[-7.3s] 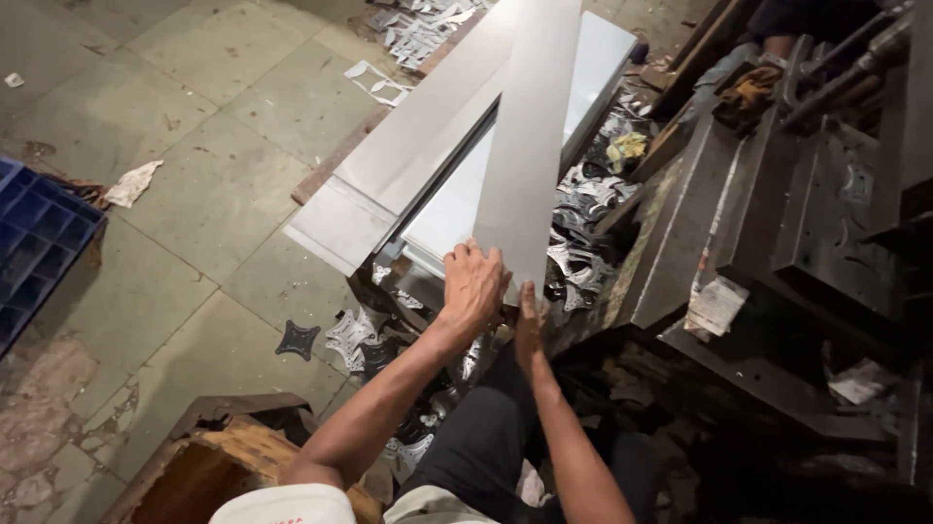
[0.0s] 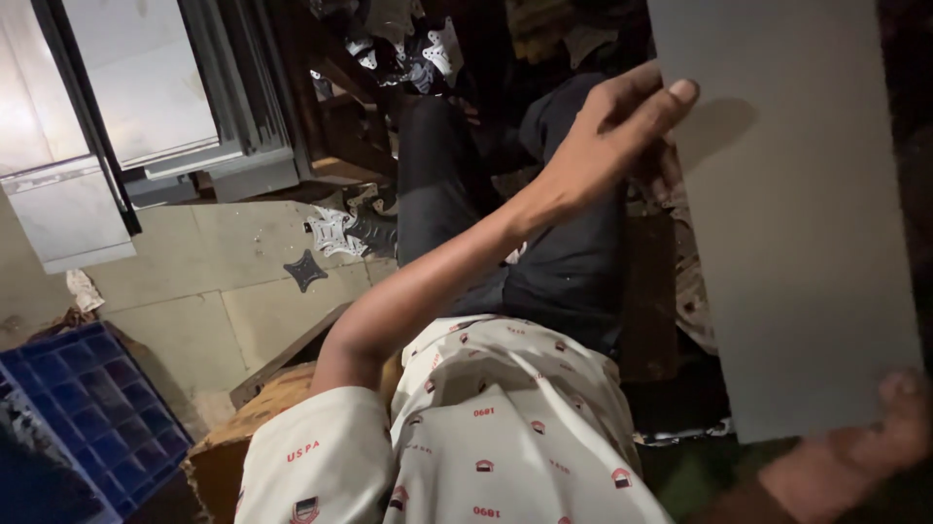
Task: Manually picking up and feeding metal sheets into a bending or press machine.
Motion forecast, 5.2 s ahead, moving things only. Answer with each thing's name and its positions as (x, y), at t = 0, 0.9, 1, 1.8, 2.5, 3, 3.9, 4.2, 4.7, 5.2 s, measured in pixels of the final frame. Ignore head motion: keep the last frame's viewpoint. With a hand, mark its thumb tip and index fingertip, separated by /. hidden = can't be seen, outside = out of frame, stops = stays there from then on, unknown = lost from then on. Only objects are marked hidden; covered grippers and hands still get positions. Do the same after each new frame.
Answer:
long grey metal sheet: (787, 189) (752, 162) (749, 157) (725, 7) outside outside outside outside outside outside
left hand: (679, 84)/(695, 71) outside/(618, 4) outside/(622, 10) outside (682, 49)/(688, 22) outside (576, 62)/(597, 61) (552, 204)/(548, 191) (554, 201)/(550, 190) (556, 198)/(556, 187)
right hand: (853, 383)/(845, 381) (765, 300)/(816, 270) (794, 307)/(810, 263) unknown

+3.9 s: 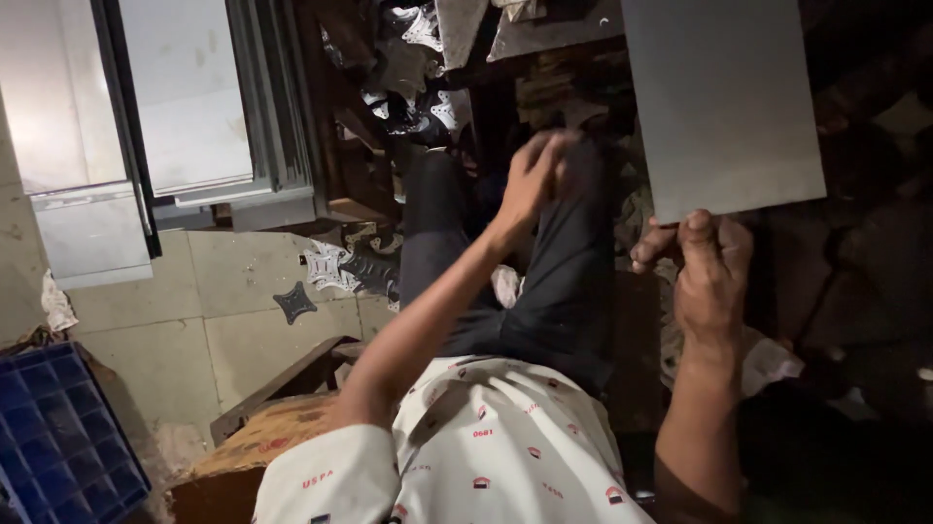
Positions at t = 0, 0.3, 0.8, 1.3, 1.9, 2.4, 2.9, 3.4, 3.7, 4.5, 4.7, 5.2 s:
long grey metal sheet: (722, 90) (716, 108) (716, 109) (695, 94) (668, 76) (722, 28) outside hidden hidden hidden hidden hidden
left hand: (559, 139)/(577, 139) (531, 254)/(527, 241) (533, 251)/(529, 240) (534, 249)/(535, 238) (535, 252)/(521, 233) (538, 248)/(537, 240) (551, 246)/(541, 231) (559, 247)/(553, 238) (558, 269)/(564, 245) (549, 239)/(554, 248) stops
right hand: (705, 217)/(658, 226) (693, 208)/(652, 231) (691, 136)/(656, 160) (713, 82)/(645, 113) (702, 74)/(655, 105) (692, 63)/(652, 97) outside/(696, 25) (580, 167)/(561, 184) (538, 242)/(529, 253) (528, 238)/(521, 245) stops

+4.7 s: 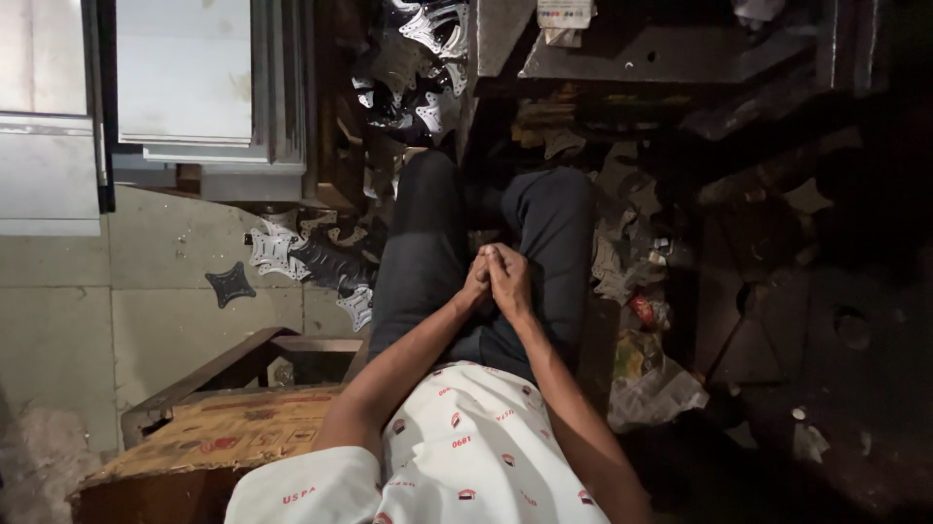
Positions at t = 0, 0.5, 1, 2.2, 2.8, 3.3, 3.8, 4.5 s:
left hand: (504, 260)/(503, 266) (500, 255)/(501, 264) (504, 260)/(503, 262) (453, 247)/(469, 248) (455, 248)/(469, 250) (452, 254)/(466, 254) (439, 261)/(448, 257) (454, 262)/(468, 259)

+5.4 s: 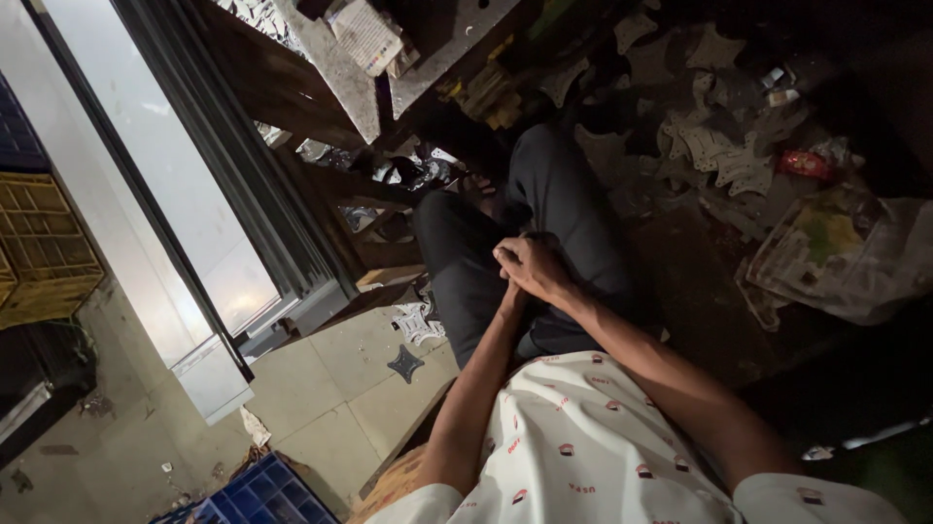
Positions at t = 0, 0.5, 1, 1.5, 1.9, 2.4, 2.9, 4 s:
left hand: (514, 250)/(534, 248) (519, 248)/(538, 244) (512, 245)/(534, 237) (516, 243)/(541, 235) (522, 256)/(543, 250) (539, 252)/(556, 251) (531, 252)/(550, 242) (540, 243)/(559, 241)

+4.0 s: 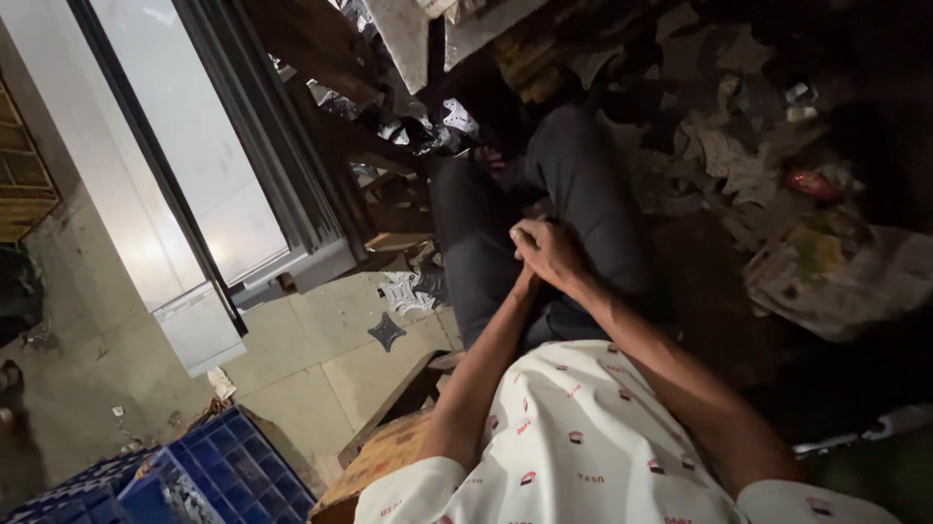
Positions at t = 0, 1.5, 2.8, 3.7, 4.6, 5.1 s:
long grey metal sheet: (105, 153) (105, 153) (105, 153) (105, 153) (120, 216) (112, 203)
left hand: (538, 241)/(557, 243) (570, 237)/(583, 239) (556, 219)/(572, 223) (237, 208)/(195, 204) (254, 281)/(192, 292) (273, 283)/(214, 295)
right hand: (513, 231)/(514, 235) (565, 221)/(555, 227) (562, 216)/(560, 211) (570, 206)/(566, 201) (559, 221)/(556, 218) (556, 229)/(553, 224)

